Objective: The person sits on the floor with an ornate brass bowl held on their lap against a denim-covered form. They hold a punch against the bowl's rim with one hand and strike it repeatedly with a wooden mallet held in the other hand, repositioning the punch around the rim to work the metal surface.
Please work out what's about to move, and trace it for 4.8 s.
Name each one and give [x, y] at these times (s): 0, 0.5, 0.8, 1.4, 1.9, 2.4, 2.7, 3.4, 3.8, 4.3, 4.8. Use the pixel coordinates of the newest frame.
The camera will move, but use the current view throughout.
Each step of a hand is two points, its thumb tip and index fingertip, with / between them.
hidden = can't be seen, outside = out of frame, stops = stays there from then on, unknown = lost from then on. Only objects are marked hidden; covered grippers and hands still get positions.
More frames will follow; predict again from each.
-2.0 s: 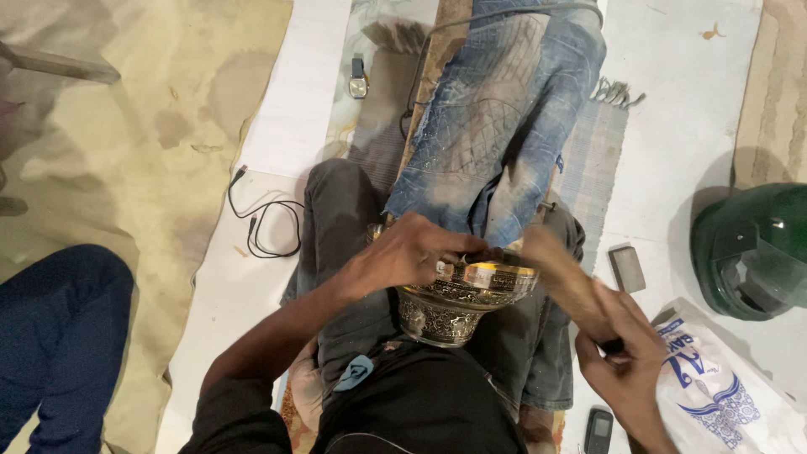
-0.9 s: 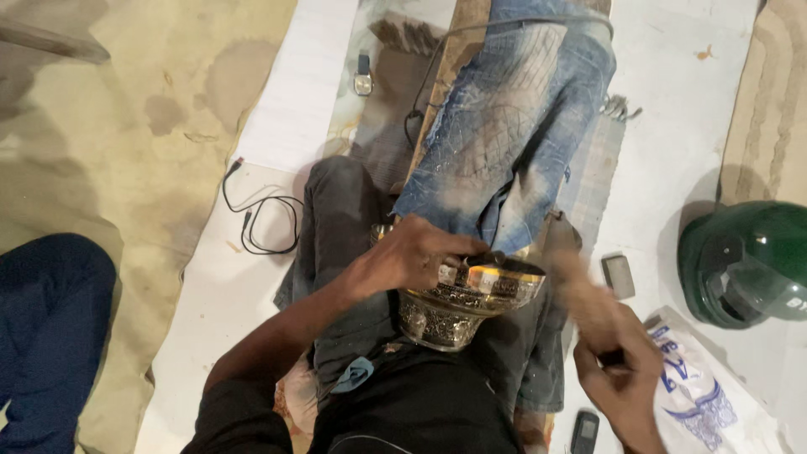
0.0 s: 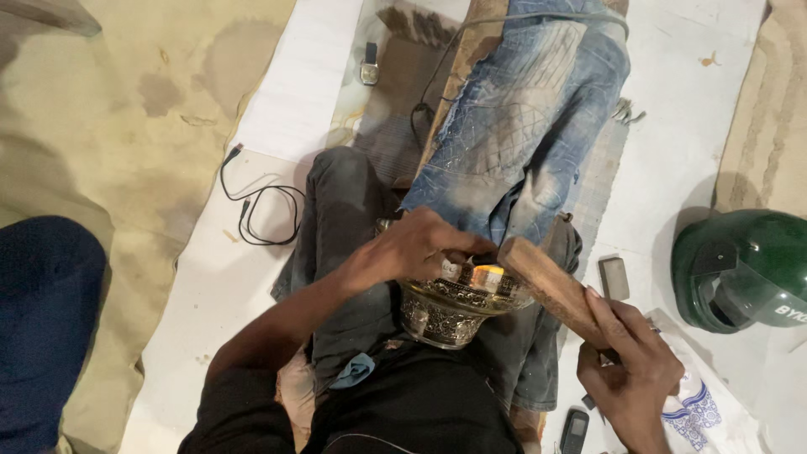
wooden mallet: [561, 295] [559, 296] [566, 296] [580, 290] [541, 306] [533, 292] [530, 288] [558, 298] [557, 296] [561, 295] [576, 292]
small metal punch: [467, 257] [463, 256] [466, 257] [427, 216] [458, 245] [455, 249] [459, 239] [464, 259] [464, 259] [461, 254] [458, 253]
left hand: [457, 258]/[501, 246] [451, 258]/[494, 246] [440, 249]/[495, 246] [430, 235]/[438, 204] [445, 250]/[462, 236] [439, 256]/[461, 239] [439, 252]/[461, 235] [440, 251]/[471, 244] [439, 247]/[467, 248] [439, 246]/[462, 243] [430, 242]/[459, 241]
right hand: [594, 352]/[595, 300] [587, 353]/[590, 298] [588, 349]/[593, 293] [556, 342]/[581, 289] [523, 349]/[556, 301] [526, 340]/[553, 288] [526, 338]/[552, 285] [581, 342]/[583, 298] [588, 341]/[581, 288] [596, 345]/[578, 286] [581, 343]/[593, 267]

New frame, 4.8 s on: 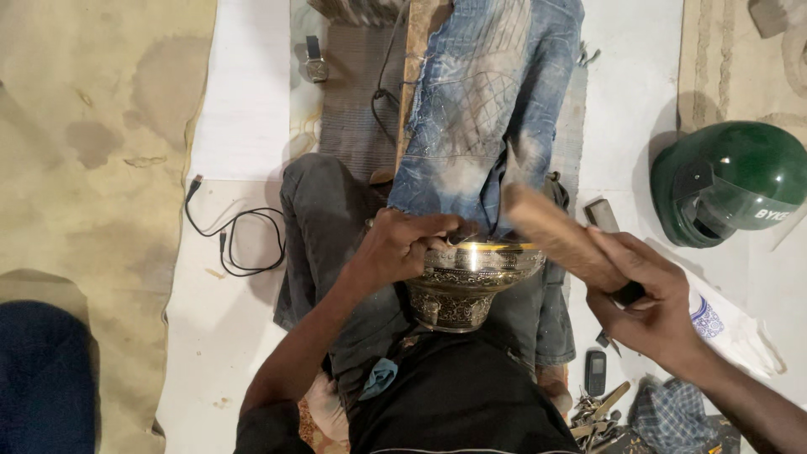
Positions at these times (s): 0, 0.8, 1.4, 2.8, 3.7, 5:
wooden mallet: [577, 248] [560, 247] [558, 243] [555, 237] [546, 234] [509, 226]
small metal punch: [453, 236] [448, 235] [446, 234] [439, 230] [430, 231] [416, 206]
left hand: [422, 231]/[451, 223] [421, 233]/[451, 222] [419, 230]/[447, 218] [416, 225]/[442, 212] [409, 228]/[440, 207] [410, 227]/[419, 190]
right hand: [593, 296]/[590, 220] [598, 282]/[569, 229] [600, 284]/[569, 229] [594, 272]/[556, 220] [584, 268]/[548, 217] [529, 276]/[517, 212]

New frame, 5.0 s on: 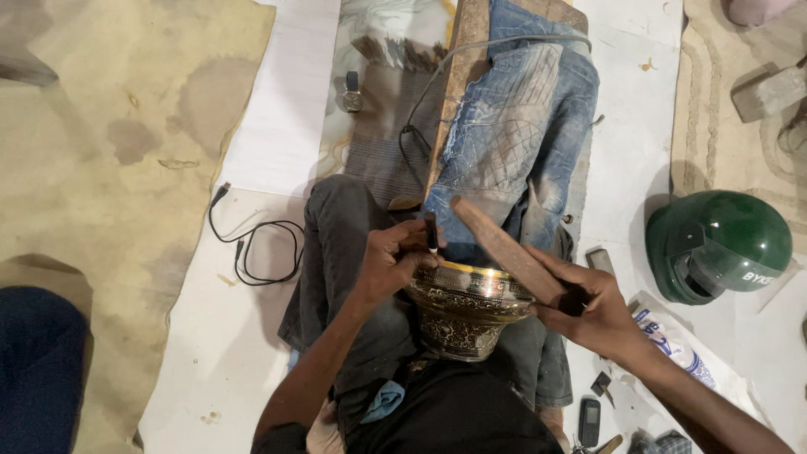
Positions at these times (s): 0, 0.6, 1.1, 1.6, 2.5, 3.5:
wooden mallet: [520, 262] [523, 252] [547, 242] [557, 248] [545, 242] [551, 249]
small metal punch: [431, 235] [442, 249] [444, 249] [445, 250] [442, 250] [438, 253]
left hand: [423, 254]/[436, 220] [441, 248]/[456, 233] [443, 248]/[457, 232] [447, 251]/[458, 236] [441, 250]/[454, 234] [445, 249]/[452, 230]
right hand: [536, 312]/[528, 250] [550, 293]/[537, 235] [581, 287]/[559, 223] [586, 281]/[543, 228] [576, 277]/[549, 212] [586, 274]/[535, 236]

